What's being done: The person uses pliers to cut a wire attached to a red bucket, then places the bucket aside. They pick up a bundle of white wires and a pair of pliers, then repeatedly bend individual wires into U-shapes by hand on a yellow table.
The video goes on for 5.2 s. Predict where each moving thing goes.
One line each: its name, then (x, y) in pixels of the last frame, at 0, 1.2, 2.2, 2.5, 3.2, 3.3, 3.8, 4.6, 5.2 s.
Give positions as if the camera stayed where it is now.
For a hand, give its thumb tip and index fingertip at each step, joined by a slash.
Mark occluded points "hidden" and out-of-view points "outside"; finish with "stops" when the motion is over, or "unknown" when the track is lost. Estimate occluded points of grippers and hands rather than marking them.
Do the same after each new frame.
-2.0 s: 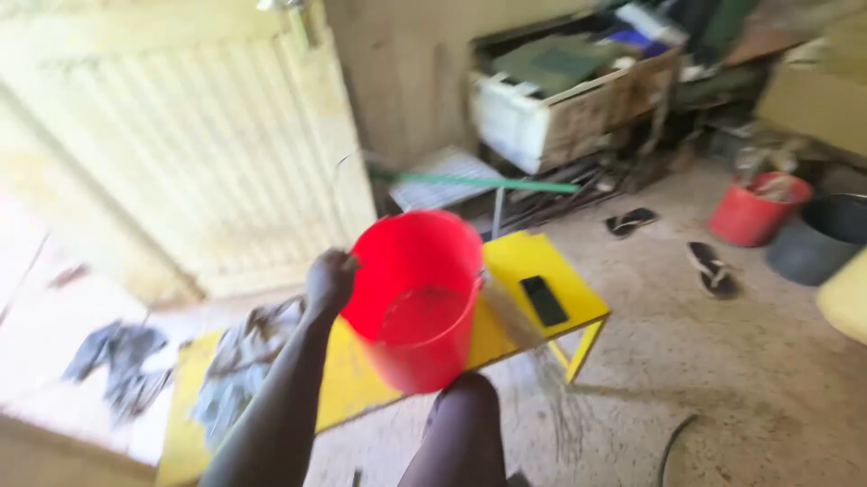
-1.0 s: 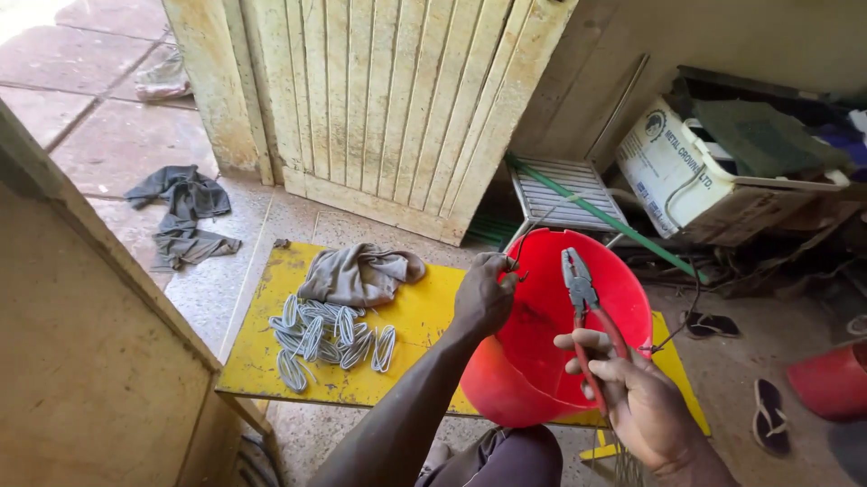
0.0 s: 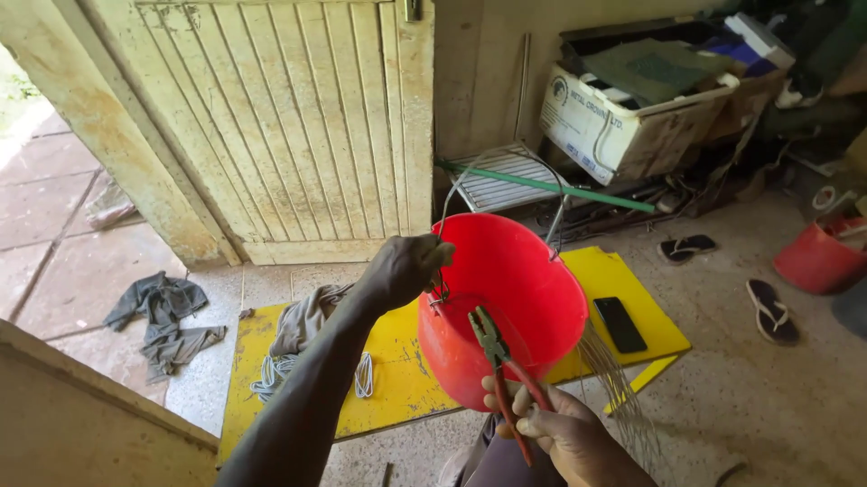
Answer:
red plastic bucket with wire handle: (501, 308) (485, 311) (481, 320) (476, 318) stops
red-handled pliers: (501, 365) (468, 326) (457, 347) (448, 353) (457, 356) (466, 355) (463, 388) (431, 381) (436, 381)
left hand: (448, 255)/(443, 265) (427, 254)/(426, 287) (410, 237)/(395, 280) (382, 250)/(393, 292) (381, 250)/(399, 299) (379, 249)/(398, 298) (393, 249)/(404, 298) (373, 251)/(386, 285) (373, 256)/(388, 299)
right hand: (523, 427)/(506, 390) (485, 370)/(462, 326) (492, 385)/(495, 336) (479, 400)/(485, 350) (501, 385)/(494, 325) (508, 376)/(506, 324) (489, 430)/(456, 412) (440, 410)/(424, 404) (474, 403)/(443, 419)

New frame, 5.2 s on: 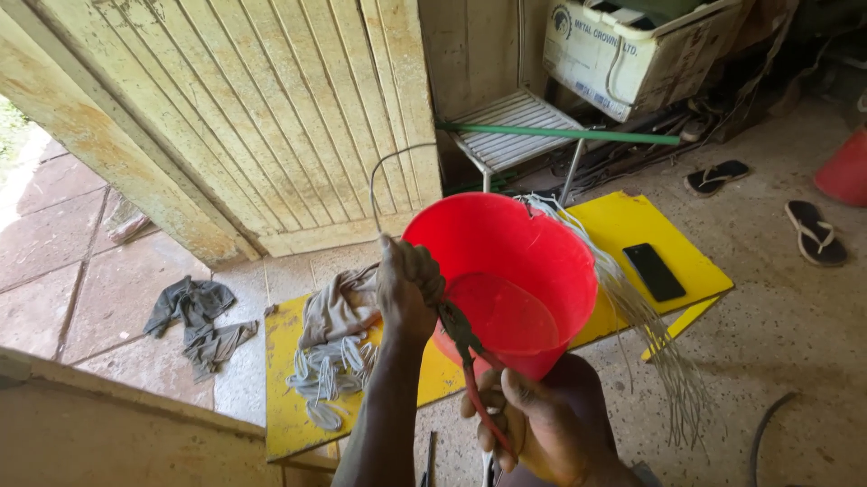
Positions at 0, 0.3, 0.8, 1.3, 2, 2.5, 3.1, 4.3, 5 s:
red plastic bucket with wire handle: (500, 287) (500, 293) (500, 288) (493, 295) (507, 281) (511, 283) (508, 281) (522, 261) (498, 259)
red-handled pliers: (467, 357) (471, 361) (505, 362) (532, 363) (596, 358) (593, 356) (580, 353) (567, 359) (568, 372)
left hand: (384, 239)/(406, 282) (401, 251)/(426, 287) (397, 249)/(424, 269) (538, 277)/(514, 297) (639, 245)/(607, 268) (619, 237)/(604, 257) (563, 231)/(564, 272) (495, 251)/(514, 290) (550, 280)/(546, 306)
right hand: (509, 376)/(479, 395) (505, 379)/(474, 390) (518, 385)/(497, 382) (565, 423)/(527, 368) (624, 430)/(611, 365) (593, 394)/(598, 359) (584, 384)/(604, 361) (556, 376)/(564, 373) (556, 376)/(566, 404)

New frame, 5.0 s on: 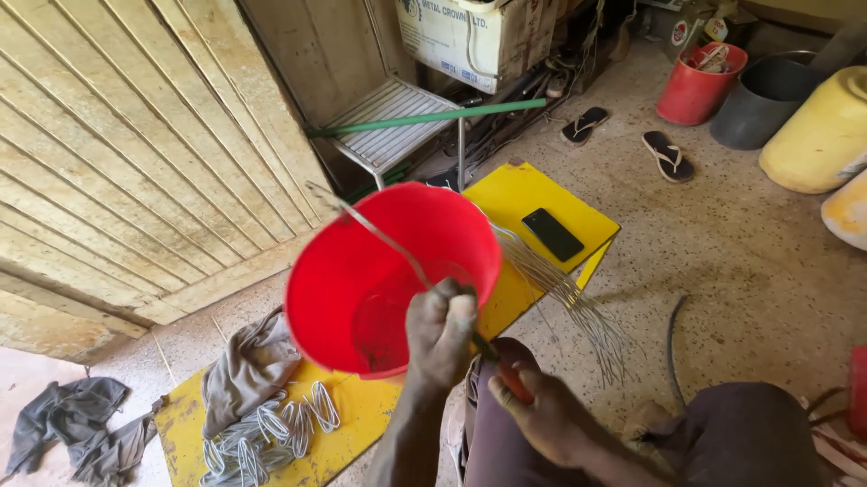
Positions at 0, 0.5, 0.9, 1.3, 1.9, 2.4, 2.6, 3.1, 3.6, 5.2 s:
red plastic bucket with wire handle: (393, 280) (372, 297) (369, 298) (379, 314) (389, 311) (563, 325) (741, 357) outside (696, 319) (637, 352)
red-handled pliers: (499, 365) (520, 335) (501, 337) (560, 329) (648, 337) (809, 293) outside outside (765, 338) outside
left hand: (452, 287)/(456, 315) (478, 281)/(467, 312) (410, 246)/(433, 286) (363, 219)/(409, 244) (338, 158)/(370, 188) (794, 87)/(716, 215) outside outside (751, 341)/(728, 334) (618, 372)/(635, 372)
right hand: (488, 374)/(505, 398) (514, 352)/(534, 368) (503, 365)/(506, 340) (550, 359)/(530, 354) (635, 368)/(609, 340) (788, 307)/(699, 309) outside/(848, 319) outside (734, 352)/(727, 353) (866, 346)/(859, 352)

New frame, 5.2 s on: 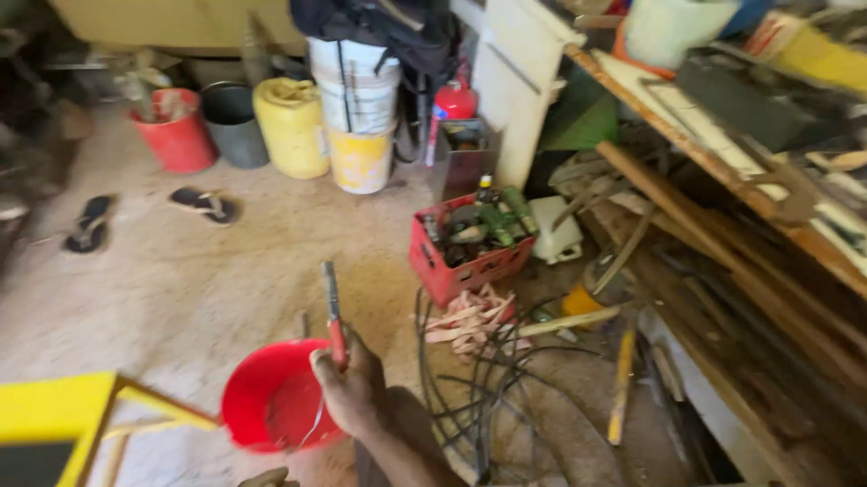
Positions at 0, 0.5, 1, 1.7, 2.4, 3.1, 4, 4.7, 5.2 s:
red-handled pliers: (335, 322) outside outside outside stops
large pile of bent white wire loops: outside outside outside hidden outside outside outside outside (238, 420)
left hand: (268, 476)/(286, 452) outside outside outside outside outside outside outside/(140, 475) (160, 415)/(181, 406)
right hand: (321, 351)/(326, 353) outside outside outside outside outside outside outside/(176, 442) (292, 366)/(315, 343)

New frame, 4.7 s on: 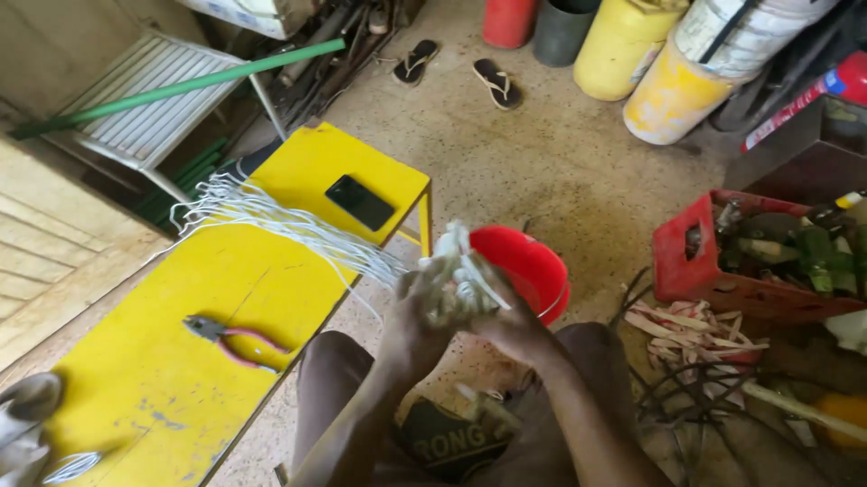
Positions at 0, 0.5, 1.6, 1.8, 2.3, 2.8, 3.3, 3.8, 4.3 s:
large pile of bent white wire loops: (458, 281) (508, 271) hidden hidden hidden hidden hidden hidden hidden
small bunch of bent white wire loops: (70, 468) (70, 468) (70, 468) (70, 468) (70, 468) (70, 468) outside outside outside
grey-beige cloth rag: (24, 422) (24, 422) (24, 422) (24, 422) (25, 442) outside outside stops
left hand: (453, 305)/(438, 262) (475, 230)/(468, 233) outside outside outside outside outside outside/(93, 462) outside/(86, 470)
right hand: (446, 328)/(463, 256) (529, 258)/(549, 251) (183, 457)/(182, 445) (173, 465)/(171, 453) (194, 467)/(193, 457) (209, 458)/(208, 450) (207, 458)/(206, 449) (218, 456)/(218, 447) (219, 478)/(214, 472)

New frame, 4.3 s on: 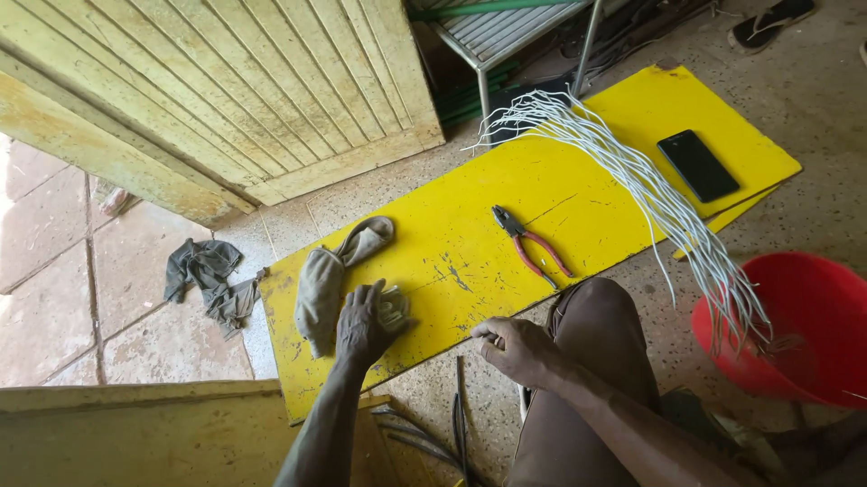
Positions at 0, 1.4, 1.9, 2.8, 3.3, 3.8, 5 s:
small bunch of bent white wire loops: (392, 310) outside hidden hidden hidden hidden hidden
bundle of long white wires: (641, 183) (641, 183) (641, 183) (641, 183) (641, 183) (638, 159) (653, 163)
left hand: (412, 330)/(386, 281) (865, 350)/(845, 293) (611, 334)/(616, 327) (498, 332)/(513, 329) (488, 349)/(507, 357) (486, 350)/(499, 350) (506, 367)/(515, 356)
right hand: (484, 343)/(475, 336) outside/(842, 290) (792, 300)/(792, 285) (730, 270)/(721, 250) (690, 230)/(751, 204) (654, 230)/(712, 183) (678, 232)/(696, 199)

